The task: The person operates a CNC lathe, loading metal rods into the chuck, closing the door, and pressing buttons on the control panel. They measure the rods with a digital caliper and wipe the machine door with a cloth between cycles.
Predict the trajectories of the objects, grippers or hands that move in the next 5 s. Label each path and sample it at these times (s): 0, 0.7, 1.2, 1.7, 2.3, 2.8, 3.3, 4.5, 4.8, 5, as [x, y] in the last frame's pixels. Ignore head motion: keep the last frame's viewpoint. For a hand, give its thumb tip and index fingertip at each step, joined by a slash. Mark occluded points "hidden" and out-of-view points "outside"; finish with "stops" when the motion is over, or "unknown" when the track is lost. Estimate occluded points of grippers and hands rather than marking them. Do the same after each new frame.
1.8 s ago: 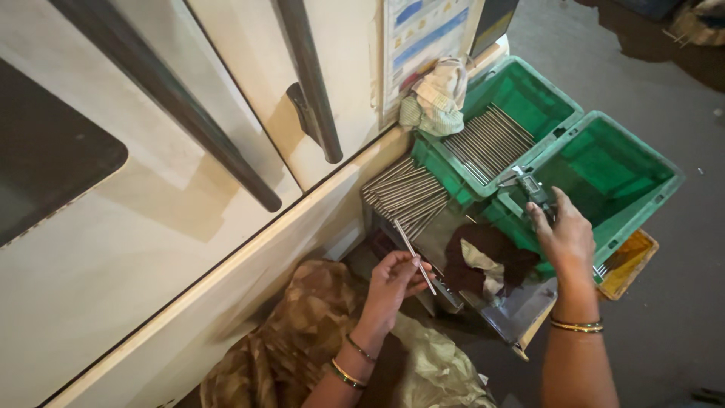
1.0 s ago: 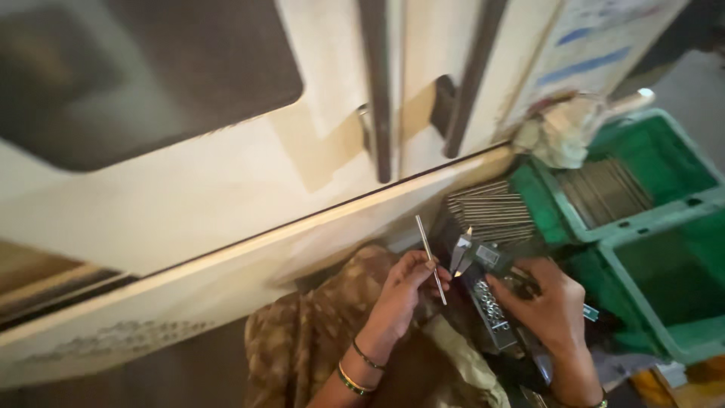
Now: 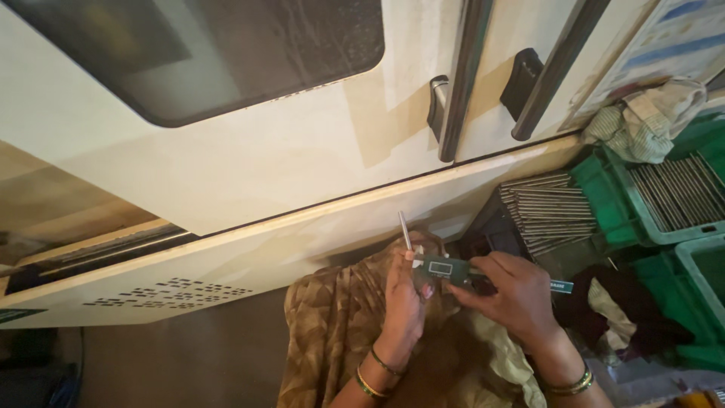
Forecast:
digital caliper: [467, 273] [488, 266] [488, 266] [473, 290] [494, 253] [483, 250] [463, 254] [462, 265] [464, 265] [474, 264]
thin metal rod: [409, 249] [410, 251] [411, 244] [397, 244] [402, 252] [411, 255] [401, 254] [397, 264] [400, 265] [403, 261]
left hand: [406, 253]/[419, 252] [408, 248]/[420, 250] [413, 247]/[422, 244] [398, 245]/[407, 239] [400, 253]/[405, 250] [412, 258]/[414, 251] [400, 259]/[402, 250] [394, 271]/[396, 255] [396, 272]/[397, 257] [401, 268]/[401, 255]
right hand: [455, 284]/[474, 265] [476, 274]/[502, 267] [479, 278]/[501, 265] [467, 303]/[485, 286] [483, 263]/[501, 252] [477, 262]/[490, 251] [466, 272]/[465, 248] [473, 277]/[476, 258] [467, 283]/[476, 258] [466, 280]/[483, 257]

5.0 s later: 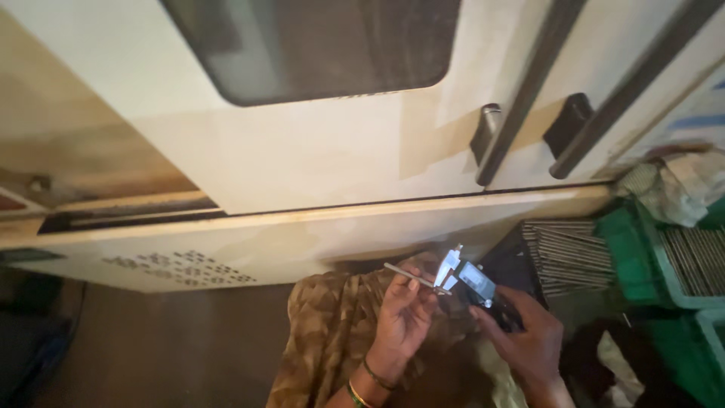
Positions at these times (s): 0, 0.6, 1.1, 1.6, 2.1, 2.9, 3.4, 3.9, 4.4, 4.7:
digital caliper: [487, 294] [513, 280] [483, 311] [480, 311] [471, 320] [458, 329] [455, 333] stops
thin metal rod: [416, 278] [414, 271] [415, 272] [404, 254] [391, 246] [400, 258] [401, 265] stops
left hand: [413, 284]/[415, 272] [421, 275]/[423, 263] [409, 275]/[417, 253] [407, 274]/[410, 240] [400, 268]/[374, 227] [408, 285]/[392, 242] [406, 292]/[393, 248] [406, 294]/[395, 252] stops
right hand: [477, 308]/[497, 288] [507, 296]/[520, 283] [478, 327]/[492, 301] [478, 327]/[487, 299] [476, 338]/[477, 308] [462, 349]/[468, 320] [449, 349]/[467, 326] stops

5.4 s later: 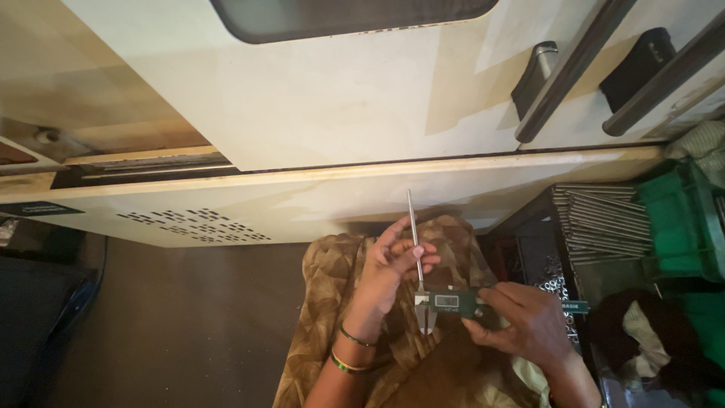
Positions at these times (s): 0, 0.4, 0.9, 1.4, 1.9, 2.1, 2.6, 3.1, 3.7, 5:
digital caliper: [473, 304] [474, 304] [472, 300] [472, 301] [472, 301] [472, 301] [469, 302] [467, 304] [469, 303] outside
thin metal rod: [415, 236] [415, 238] [415, 233] [415, 235] [416, 235] [415, 236] [414, 235] [413, 238] [412, 239] [584, 291]
left hand: [420, 248]/[413, 217] [417, 249]/[419, 220] [415, 246]/[418, 219] [417, 248]/[418, 220] [417, 248]/[419, 222] [417, 248]/[419, 221] [416, 248]/[417, 222] [417, 252]/[418, 224] [412, 250]/[421, 225] [581, 306]/[586, 270]
right hand: [466, 317]/[485, 298] [467, 318]/[484, 296] [465, 315]/[482, 293] [461, 317]/[477, 293] [462, 315]/[480, 294] [463, 316]/[480, 295] [462, 315]/[477, 297] [461, 320]/[472, 294] [463, 317]/[474, 260] outside

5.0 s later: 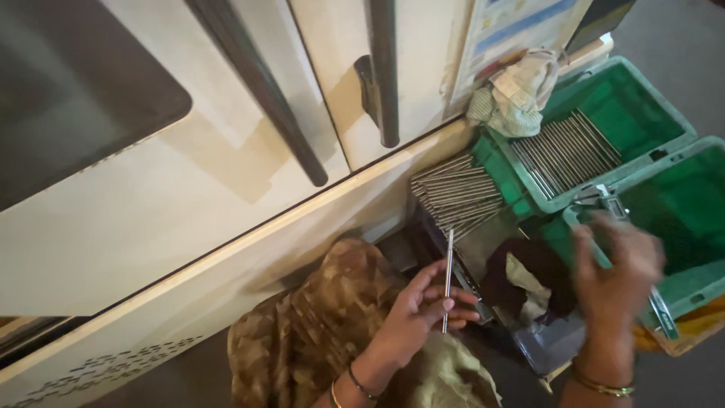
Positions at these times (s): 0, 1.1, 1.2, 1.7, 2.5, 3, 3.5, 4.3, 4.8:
thin metal rod: [447, 281] [409, 292] [407, 293] [402, 295] [569, 127] [550, 151] hidden hidden hidden
off-white checked cloth: [515, 94] [515, 94] [515, 94] [515, 94] [515, 94] [515, 94] [515, 94] [504, 112] [356, 265]
left hand: [448, 299]/[445, 259] [430, 303]/[428, 293] [426, 304]/[426, 295] [411, 305]/[415, 293] [412, 298]/[420, 288] [420, 279]/[428, 276] [417, 276]/[427, 276] [387, 277]/[397, 267] [367, 250]/[375, 225]
right hand: [579, 235]/[593, 226] [443, 290]/[428, 278] [440, 290]/[425, 278] [425, 290]/[416, 280] [583, 94]/[582, 87] [542, 139]/[541, 134] [550, 133]/[554, 126] [527, 63]/[530, 64] [329, 304]/[329, 276]

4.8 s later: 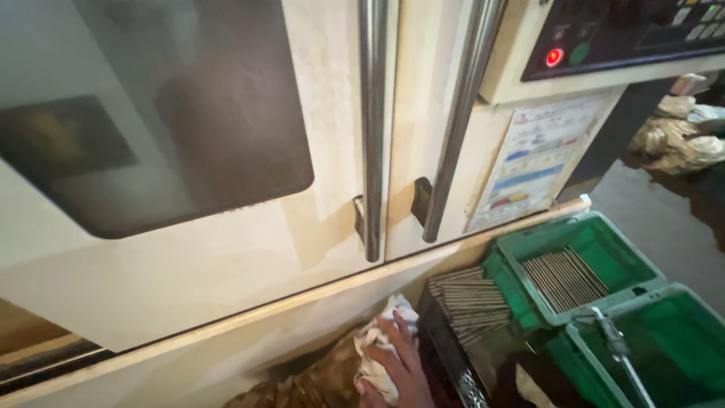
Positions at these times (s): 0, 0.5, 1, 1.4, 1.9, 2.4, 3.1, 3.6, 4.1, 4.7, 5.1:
off-white checked cloth: [385, 346] [423, 337] [501, 271] [511, 220] [513, 231] [511, 230] [511, 230] [511, 230] hidden hidden hidden
cream sliding lathe door with window: [210, 204] [210, 204] [210, 204] [197, 188] [209, 173] [220, 155] [83, 175] outside outside outside outside
thin metal rod: hidden hidden hidden hidden hidden hidden hidden [207, 104] [207, 104] [216, 102] [231, 100]
left hand: [401, 330]/[409, 309] [427, 374]/[433, 351] [415, 291]/[413, 283] [387, 181]/[376, 168] [384, 183]/[381, 176] [382, 178]/[377, 176] [273, 194]/[275, 192] [139, 225]/[141, 221] [30, 249]/[36, 251] [43, 251]/[43, 255] [36, 253]/[38, 262]
right hand: [362, 377]/[366, 347] [416, 321]/[417, 316] [523, 247]/[522, 244] [525, 195]/[550, 193] [479, 229]/[508, 212] [420, 254]/[419, 241] [338, 228]/[337, 213] [289, 238]/[288, 229] [227, 138]/[230, 131] [224, 91]/[227, 89] [225, 93]/[223, 94]

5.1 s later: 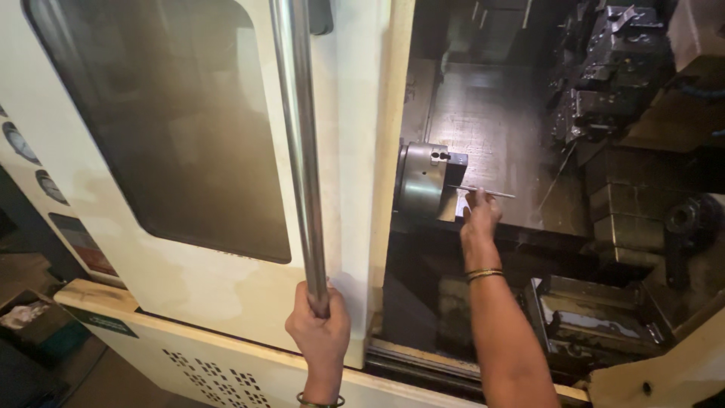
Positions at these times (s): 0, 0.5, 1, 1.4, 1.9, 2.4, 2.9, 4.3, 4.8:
cream sliding lathe door with window: [208, 198] [206, 199] [207, 199] [208, 198] [208, 198] [210, 197] [210, 196] [286, 239] [396, 254]
thin metal rod: [484, 192] [479, 200] [478, 201] [470, 187] [472, 190] [463, 188] [462, 188] [512, 223] hidden
left hand: [330, 285]/[328, 293] [329, 284]/[327, 295] [330, 284]/[328, 297] [330, 284]/[328, 296] [330, 286]/[328, 296] [330, 286]/[327, 296] [330, 286]/[327, 295] [429, 312]/[429, 305] [570, 362]/[572, 356]
right hand: [482, 184]/[479, 184] [480, 204]/[483, 201] [481, 205]/[482, 200] [469, 190]/[471, 181] [484, 203]/[496, 186] [479, 204]/[484, 181] [477, 204]/[484, 180] outside outside

